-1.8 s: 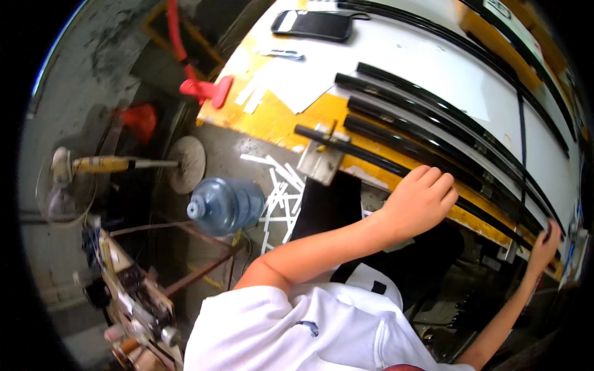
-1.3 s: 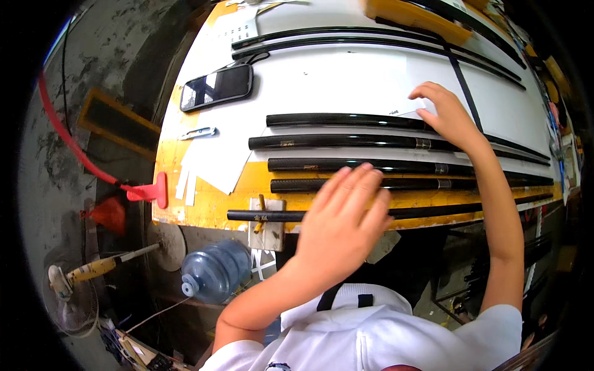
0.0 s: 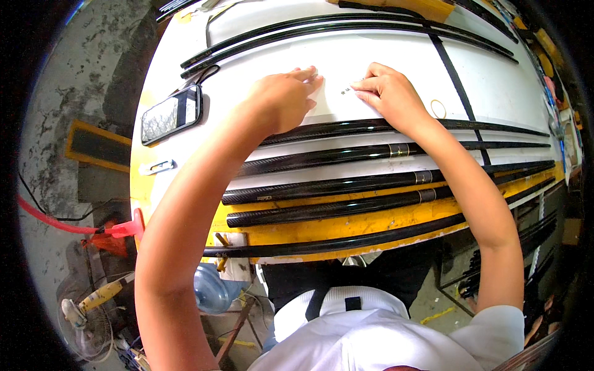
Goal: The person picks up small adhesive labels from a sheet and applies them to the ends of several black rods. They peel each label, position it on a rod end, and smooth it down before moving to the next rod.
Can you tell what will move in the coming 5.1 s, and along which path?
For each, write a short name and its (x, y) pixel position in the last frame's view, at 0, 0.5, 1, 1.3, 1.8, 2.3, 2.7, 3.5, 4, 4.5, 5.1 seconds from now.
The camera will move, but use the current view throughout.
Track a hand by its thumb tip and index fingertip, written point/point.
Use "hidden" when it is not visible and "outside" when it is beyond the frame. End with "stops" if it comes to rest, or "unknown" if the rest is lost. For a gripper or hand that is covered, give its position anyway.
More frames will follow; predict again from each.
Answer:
clear label with two gold characters: (345, 91) (345, 91) (345, 101) (346, 128) (283, 352) (242, 348) (232, 328) (233, 299) (235, 272) (241, 256) (251, 251)
left hand: (308, 97)/(318, 74) (307, 101)/(321, 74) (307, 101)/(321, 74) (305, 95)/(321, 73) (342, 302)/(323, 257) (265, 330)/(248, 311) (224, 295)/(213, 280) (241, 299)/(226, 271) (234, 269)/(223, 275) (232, 252)/(224, 257) (235, 251)/(224, 260)
right hand: (358, 93)/(356, 87) (357, 92)/(357, 80) (354, 81)/(357, 78) (363, 93)/(367, 93) (350, 290)/(356, 281) (300, 308)/(304, 302) (280, 307)/(277, 304) (273, 304)/(275, 300) (278, 272)/(269, 269) (278, 253)/(263, 240) (276, 254)/(262, 240)

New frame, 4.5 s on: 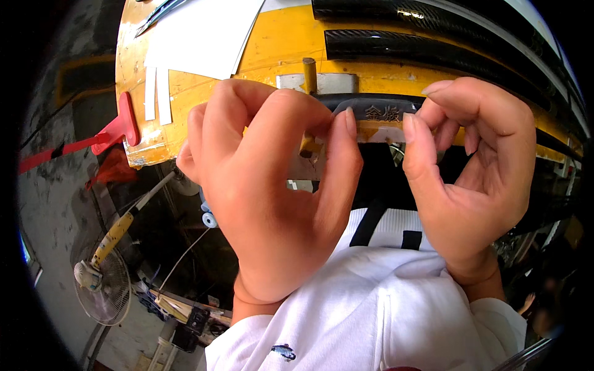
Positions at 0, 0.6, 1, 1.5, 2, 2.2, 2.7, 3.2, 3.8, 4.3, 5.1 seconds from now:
slim black rod with gold lettering: (546, 141) (546, 141) (546, 141) (546, 141) (546, 141) (546, 141) (546, 141) (546, 141) (558, 168) hidden hidden
clear label with two gold characters: (379, 117) (377, 115) (375, 114) (375, 114) (376, 114) (376, 114) (376, 111) (378, 108) (389, 125) (499, 289) (553, 262)
left hand: (319, 120)/(304, 129) (327, 118)/(305, 136) (325, 118)/(304, 137) (327, 117)/(306, 136) (327, 117)/(307, 139) (327, 118)/(307, 139) (322, 119)/(304, 136) (324, 111)/(304, 128) (336, 147)/(321, 75) (453, 307)/(452, 295) (542, 280)/(524, 277)
right hand: (420, 125)/(436, 84) (409, 128)/(430, 85) (407, 127)/(432, 74) (408, 129)/(426, 77) (404, 125)/(429, 74) (407, 130)/(425, 80) (421, 126)/(416, 89) (420, 164)/(406, 101) (489, 150)/(499, 129) (566, 257)/(574, 263) (574, 257)/(573, 240)

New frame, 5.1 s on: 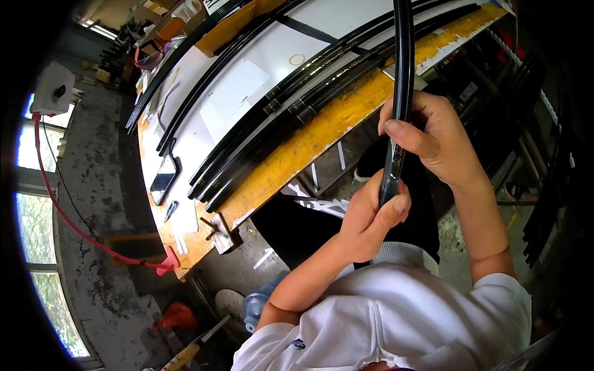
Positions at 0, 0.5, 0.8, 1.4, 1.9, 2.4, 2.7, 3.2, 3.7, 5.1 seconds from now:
slim black rod with gold lettering: (405, 51) (395, 57) (376, 64) (403, 80) (413, 75) (370, 32) (330, 47) (280, 62) (245, 42) (204, 111)
clear label with two gold characters: (394, 169) (390, 159) (378, 163) (376, 165) hidden hidden hidden hidden hidden hidden
thin glossy black rod: (239, 43) (239, 43) (239, 43) (239, 43) (239, 43) (239, 43) (239, 43) (239, 43) (239, 43) (230, 76)
left hand: (403, 192)/(397, 212) (390, 203)/(385, 197) (380, 205)/(370, 233) (368, 216)/(357, 200) (362, 225)/(352, 207) (313, 209)/(294, 199) (271, 209)/(253, 200) (239, 183)/(224, 183) (181, 137)/(175, 131) (307, 226)/(303, 215)
right hand: (385, 133)/(388, 126) (357, 190)/(377, 156) (368, 105)/(380, 79) (429, 41)/(421, 32) (416, 62)/(409, 63) (397, 27)/(395, 18) outside outside (318, 6)/(308, 6) (264, 36)/(255, 35)

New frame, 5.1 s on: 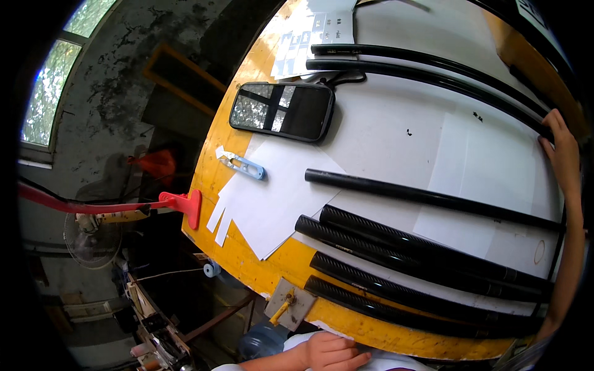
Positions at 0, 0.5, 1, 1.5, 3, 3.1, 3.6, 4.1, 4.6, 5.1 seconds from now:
slim black rod with gold lettering: (492, 212) (492, 212) (492, 212) (525, 243) (569, 209) stops
clear label with gold script: (497, 220) (497, 220) (497, 220) (497, 220) (497, 220) (497, 220) (497, 220) (497, 220) (497, 220) (512, 202)
black rod with gold bands: (509, 274) (509, 274) (509, 274) (509, 274) (510, 285) (508, 281) (501, 246) (500, 259) (501, 272) (501, 272)
thin glossy black rod: (483, 96) (560, 164) stops
thin glossy black rod: (483, 77) (488, 86) (488, 86) (571, 169) stops
left hand: (361, 354)/(370, 346) (367, 355)/(374, 352) (373, 356)/(376, 353) (358, 349)/(370, 346) unknown
right hand: (548, 138)/(547, 125) (549, 127)/(548, 112) (550, 121)/(552, 110) (539, 242)/(543, 226) (544, 293)/(549, 288) (541, 292)/(547, 286) (545, 270)/(550, 257) (548, 280)/(549, 269) (523, 217)/(522, 192) (524, 194)/(519, 172)

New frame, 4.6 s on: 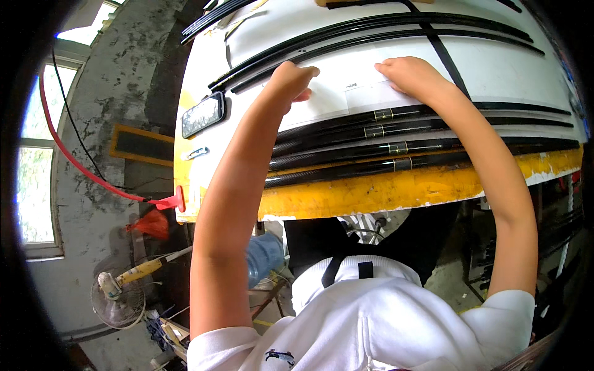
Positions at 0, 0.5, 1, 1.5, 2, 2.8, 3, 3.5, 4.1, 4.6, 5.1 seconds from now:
glossy white label backing sheet: (353, 70) (347, 65) (339, 65) (346, 62) (326, 136) (328, 154) (321, 150) (310, 158) (318, 155) (351, 119) hidden
clear label with gold script: (352, 85) (348, 72) (346, 88) (341, 117) (328, 189) (356, 244) (353, 244) (343, 251) (349, 253) (425, 240) (484, 200)
left hand: (319, 70)/(307, 77) (306, 72)/(306, 76) (284, 125)/(296, 118) (303, 159)/(314, 151) (325, 148)/(376, 122) (328, 192)/(411, 166) (319, 194)/(395, 157) (318, 203)/(391, 157) (326, 191)/(385, 162) (335, 131)/(355, 120) outside
right hand: (398, 80)/(383, 66) (385, 67)/(369, 58) (378, 78)/(364, 64) (378, 67)/(377, 64) (411, 160)/(398, 141) (391, 216)/(395, 212) (388, 213)/(398, 201) (383, 210)/(400, 206) (389, 222)/(395, 222) (435, 222)/(451, 210) (478, 202)/(487, 197)

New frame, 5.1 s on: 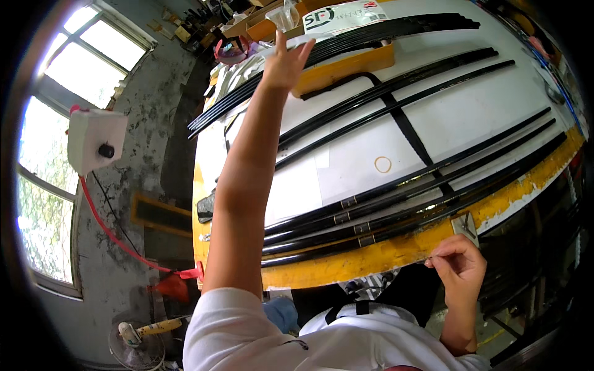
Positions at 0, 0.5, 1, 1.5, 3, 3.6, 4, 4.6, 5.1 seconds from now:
clear label with gold script: (424, 261) (441, 248) (436, 252) (446, 273) (409, 333) (375, 332) stops
black rod with gold bands: (348, 202) (348, 202) (356, 194) (381, 202) (396, 307) (372, 324) (378, 322) stops
left hand: (296, 48)/(293, 35) (319, 130)/(321, 127) (342, 203)/(338, 194) (364, 217)/(362, 204) (392, 331)/(402, 303) (349, 346)/(395, 303) (359, 338)/(396, 304) stops
right hand: (432, 259)/(439, 254) (448, 247)/(455, 240) (442, 267)/(452, 254) (455, 283)/(468, 269) (417, 341)/(424, 334) (383, 343)/(390, 340) (384, 344)/(391, 339) (386, 345)/(391, 340) (385, 350)/(392, 342)

